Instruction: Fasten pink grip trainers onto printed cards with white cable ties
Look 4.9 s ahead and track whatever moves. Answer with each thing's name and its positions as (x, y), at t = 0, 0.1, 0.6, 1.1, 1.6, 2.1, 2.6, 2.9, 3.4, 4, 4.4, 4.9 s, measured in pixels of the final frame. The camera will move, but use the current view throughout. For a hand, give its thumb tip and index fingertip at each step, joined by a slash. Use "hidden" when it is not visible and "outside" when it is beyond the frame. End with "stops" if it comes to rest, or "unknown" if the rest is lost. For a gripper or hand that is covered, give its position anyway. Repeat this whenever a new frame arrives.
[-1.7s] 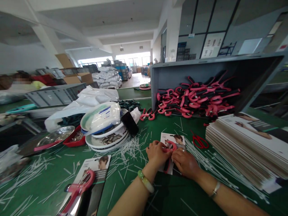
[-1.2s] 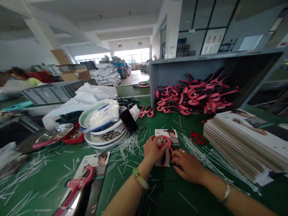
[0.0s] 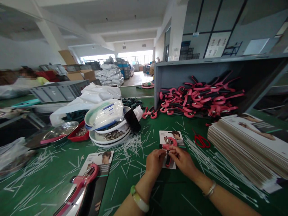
pink and black grip trainer: (171, 148) (171, 148) (171, 147) (172, 147) (173, 146) (172, 142) (168, 146) (168, 146) (170, 149) stops
white cable tie: (167, 151) (167, 151) (168, 152) (168, 151) (169, 151) (167, 148) (163, 150) (163, 150) (168, 155) (173, 153) (168, 157) (169, 155)
left hand: (164, 153)/(167, 152) (164, 154)/(168, 153) (164, 154)/(168, 154) (167, 155)/(169, 153) (169, 155)/(171, 154) (167, 154)/(165, 150) (163, 153)/(161, 149) (164, 153)/(162, 150) (165, 157)/(163, 155) (165, 158)/(163, 155) (162, 157)/(162, 152) (170, 152)/(169, 154)
right hand: (170, 153)/(168, 148) (170, 154)/(167, 146) (168, 153)/(165, 146) (169, 155)/(166, 152) (171, 152)/(169, 153) (169, 146)/(169, 149) (166, 150)/(166, 155) (166, 151)/(166, 156) (170, 164)/(169, 167) (173, 159)/(174, 163) (188, 144)/(187, 145) (199, 141)/(198, 142)

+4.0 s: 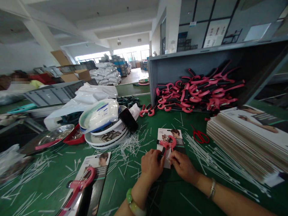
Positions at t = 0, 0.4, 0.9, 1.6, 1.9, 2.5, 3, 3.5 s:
printed backing card: (171, 148) (170, 149) (171, 150) (170, 150) (170, 152) (172, 153) stops
white cable tie: (171, 151) (166, 155) (166, 153) (167, 150) (167, 150) (167, 151) hidden hidden
red scissors: (199, 136) (199, 136) (201, 137) (191, 163) (185, 157) (187, 157) (181, 159) (175, 157)
left hand: (163, 156)/(161, 153) (159, 155)/(159, 151) (167, 150)/(166, 152) (166, 151)/(165, 155) (166, 152)/(166, 155) (166, 153)/(167, 157) (160, 154)/(158, 154) (159, 153)/(158, 154)
right hand: (170, 157)/(171, 162) (185, 141)/(185, 142) (198, 137)/(196, 138) (178, 161)/(183, 161) (173, 155)/(181, 159) (175, 157)/(182, 159) (173, 171)/(176, 161) (173, 165)/(173, 157)

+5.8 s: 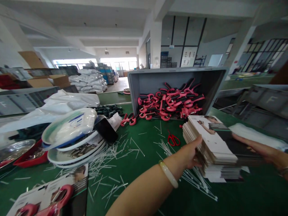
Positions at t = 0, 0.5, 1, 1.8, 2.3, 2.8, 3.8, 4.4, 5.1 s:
stack of printed cards: (218, 144) (212, 148) (204, 153) (136, 171) (135, 171) (133, 171) (128, 192) stops
printed backing card: (218, 135) (211, 140) (202, 147) (140, 162) (138, 162) (136, 162) (132, 154) (126, 149) (131, 144)
white cable tie: hidden hidden hidden hidden hidden hidden (161, 143) (147, 171) (146, 169)

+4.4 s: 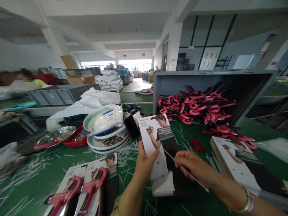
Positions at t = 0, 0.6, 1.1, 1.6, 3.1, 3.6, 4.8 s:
printed backing card: (160, 145) (165, 141) (166, 148) (170, 153) (165, 151) (168, 152) (164, 157)
white cable tie: (184, 169) (186, 166) (174, 171) (157, 156) (152, 142) (163, 147) hidden
left hand: (160, 150)/(149, 139) (164, 153)/(157, 139) (162, 155)/(162, 147) (157, 156)/(159, 150) (153, 152)/(155, 152) (161, 154)/(160, 150) (157, 155)/(151, 148)
right hand: (172, 159)/(176, 166) (170, 150)/(173, 156) (178, 138)/(178, 143) (170, 137)/(165, 142) (161, 138)/(154, 133) (169, 148)/(166, 149) (204, 158)/(206, 163)

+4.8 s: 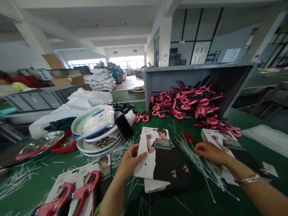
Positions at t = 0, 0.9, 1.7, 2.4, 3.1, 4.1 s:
printed backing card: (155, 154) (156, 152) (159, 155) (159, 155) (156, 152) (166, 150)
white cable tie: (204, 177) (185, 135) (163, 145) (160, 147) (167, 155) (175, 153)
left hand: (148, 152)/(143, 146) (149, 156)/(145, 146) (152, 156)/(155, 162) (147, 153)/(154, 162) (141, 150)/(137, 154) (153, 152)/(150, 150)
right hand: (195, 151)/(196, 155) (198, 123)/(197, 127) (176, 127)/(177, 131) (166, 143)/(159, 141) (160, 156)/(156, 159) (167, 156)/(163, 156)

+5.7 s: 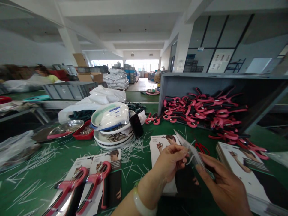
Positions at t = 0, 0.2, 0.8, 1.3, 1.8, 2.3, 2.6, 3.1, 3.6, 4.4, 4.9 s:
stack of printed cards: (171, 165) (171, 165) (171, 165) (171, 165) (170, 183) (174, 167) (172, 164) (174, 170) (173, 174) (174, 173) (171, 160)
printed backing card: hidden (193, 153) (182, 157) (178, 159) (173, 157) (176, 161) (175, 158) (175, 160) (175, 159) (174, 158) (172, 149)
white cable tie: (190, 160) (191, 162) (184, 146) (167, 161) (151, 153) (152, 156) (152, 157) (153, 156) (152, 156) hidden hidden
pink and black grip trainer: hidden hidden hidden hidden hidden hidden (192, 111) (189, 112) (170, 148) (169, 150) (168, 140)
left hand: (191, 150)/(187, 152) (191, 152)/(188, 154) (170, 151)/(170, 150) (164, 161)/(165, 161) (159, 160)/(152, 147) (164, 163)/(157, 144) (162, 160)/(157, 143) (162, 161)/(162, 146) (162, 161)/(157, 143) (169, 202)/(176, 190) (176, 195)/(181, 193)

